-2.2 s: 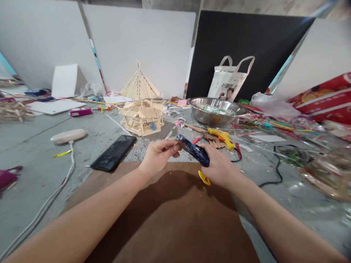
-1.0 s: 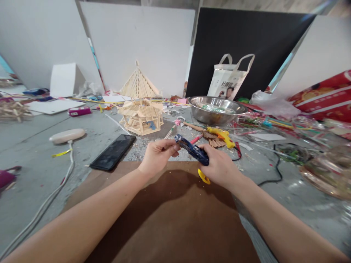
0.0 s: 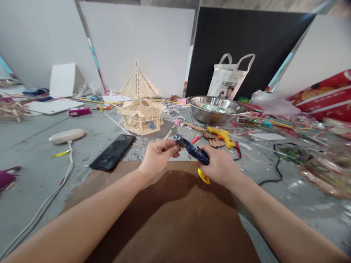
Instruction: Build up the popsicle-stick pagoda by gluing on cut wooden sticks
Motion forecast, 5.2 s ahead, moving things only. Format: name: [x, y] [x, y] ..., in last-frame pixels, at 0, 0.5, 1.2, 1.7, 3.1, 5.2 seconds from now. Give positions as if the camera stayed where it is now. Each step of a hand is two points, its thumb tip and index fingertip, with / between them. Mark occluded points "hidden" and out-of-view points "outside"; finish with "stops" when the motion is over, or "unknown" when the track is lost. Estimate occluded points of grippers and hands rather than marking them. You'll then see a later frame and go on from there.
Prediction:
dark blue cutting pliers: [192, 150] [195, 148] [201, 128] [190, 131] [197, 132] [197, 132]
yellow hot glue gun: [222, 135] [222, 135] hidden hidden [220, 134] [219, 150]
short wooden stick piece: [177, 145] [179, 144] [177, 153] [178, 154] [178, 162] [176, 155]
left hand: [180, 147]/[180, 149] [180, 147]/[180, 150] [179, 152]/[178, 158] [177, 155]/[176, 162] [179, 162]/[175, 166] [174, 155]/[176, 156]
right hand: [203, 163]/[198, 154] [202, 160]/[198, 147] [200, 138]/[209, 130] [189, 136]/[195, 127] [224, 138]/[225, 136] [215, 160]/[214, 153]

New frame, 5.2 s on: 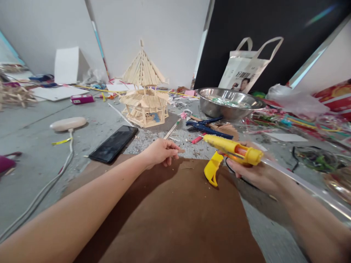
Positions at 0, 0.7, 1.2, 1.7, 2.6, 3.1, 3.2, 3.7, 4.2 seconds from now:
yellow hot glue gun: [233, 150] hidden hidden [221, 158] [229, 150] [260, 133] [257, 132] [244, 138] [247, 141]
short wooden stick piece: [180, 151] [185, 147] [185, 147] [186, 147] [186, 146] [186, 145] [186, 144] [183, 143] [179, 149]
left hand: [179, 152]/[181, 153] [183, 151]/[185, 150] [186, 151]/[185, 149] [185, 151]/[185, 150] [185, 150]/[184, 148] [183, 149]/[181, 148] [182, 148]/[181, 148] [180, 148]/[178, 148] [181, 154]/[177, 154]

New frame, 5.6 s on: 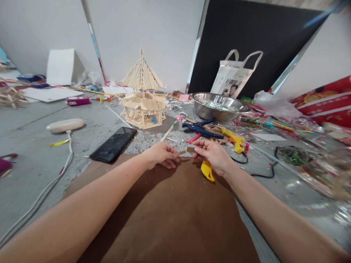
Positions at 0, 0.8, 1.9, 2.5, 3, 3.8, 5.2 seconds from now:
short wooden stick piece: [182, 153] [183, 146] [185, 154] [186, 154] [186, 152] [185, 153] [173, 133]
small wooden stick offcut: [191, 150] [184, 156] [187, 154] [189, 153] [187, 152] [187, 153] hidden
left hand: [183, 157]/[178, 158] [179, 149]/[179, 149] [187, 159]/[184, 159] [187, 160]/[188, 158] [186, 154]/[185, 158] [183, 153]/[184, 155] [169, 136]/[169, 139]
right hand: [195, 149]/[194, 144] [193, 155]/[188, 154] [189, 153]/[190, 153] [188, 151]/[192, 149] [188, 150]/[191, 145] [188, 152]/[189, 153] [189, 143]/[190, 145]

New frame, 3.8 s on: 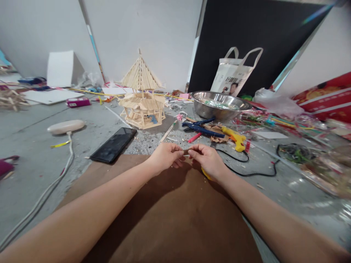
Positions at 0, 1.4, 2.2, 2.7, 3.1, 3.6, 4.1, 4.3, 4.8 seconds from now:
short wooden stick piece: [185, 152] [173, 133] [151, 113] stops
left hand: [183, 153]/[184, 155] [169, 135]/[169, 138] [147, 114]/[148, 116] stops
right hand: [188, 152]/[189, 152] [189, 142]/[190, 145] [157, 114]/[157, 113] stops

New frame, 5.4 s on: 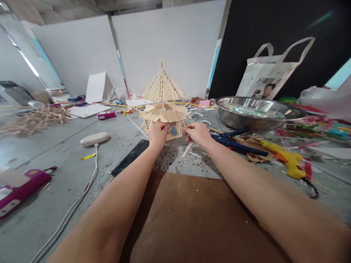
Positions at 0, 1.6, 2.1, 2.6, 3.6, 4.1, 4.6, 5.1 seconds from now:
yellow hot glue gun: [286, 157] [293, 147] [239, 125] [186, 137] [233, 153] [182, 141] [184, 137] [184, 136]
left hand: [167, 125]/[168, 126] [195, 155]/[200, 152] [183, 166]/[182, 164] [182, 168]/[183, 165] [182, 168]/[185, 165] [184, 169]/[183, 169] [184, 168]/[185, 166] [183, 166]/[185, 164]
right hand: [184, 129]/[182, 132] [286, 156]/[293, 156] [227, 137]/[233, 138] [181, 147]/[181, 146] [226, 157]/[225, 149] [182, 147]/[180, 138] [183, 141]/[184, 136] [183, 139]/[183, 136]

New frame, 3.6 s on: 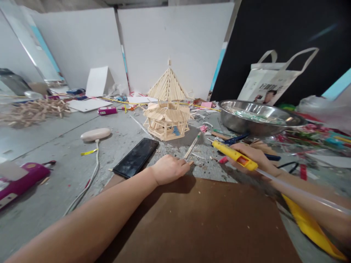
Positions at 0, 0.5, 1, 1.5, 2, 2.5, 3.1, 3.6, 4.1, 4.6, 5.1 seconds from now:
yellow hot glue gun: [236, 156] [184, 141] [186, 137] [186, 136] [186, 135] [187, 136] [186, 137] [186, 137] [187, 134] stops
right hand: [229, 160]/[228, 151] [185, 147]/[184, 138] [187, 142]/[187, 137] [186, 139]/[186, 136] [187, 139]/[187, 136] [187, 140]/[188, 138] [187, 140]/[190, 141] [186, 141]/[189, 140] [187, 137]/[188, 137] [187, 139]/[190, 140] [189, 137]/[191, 139]

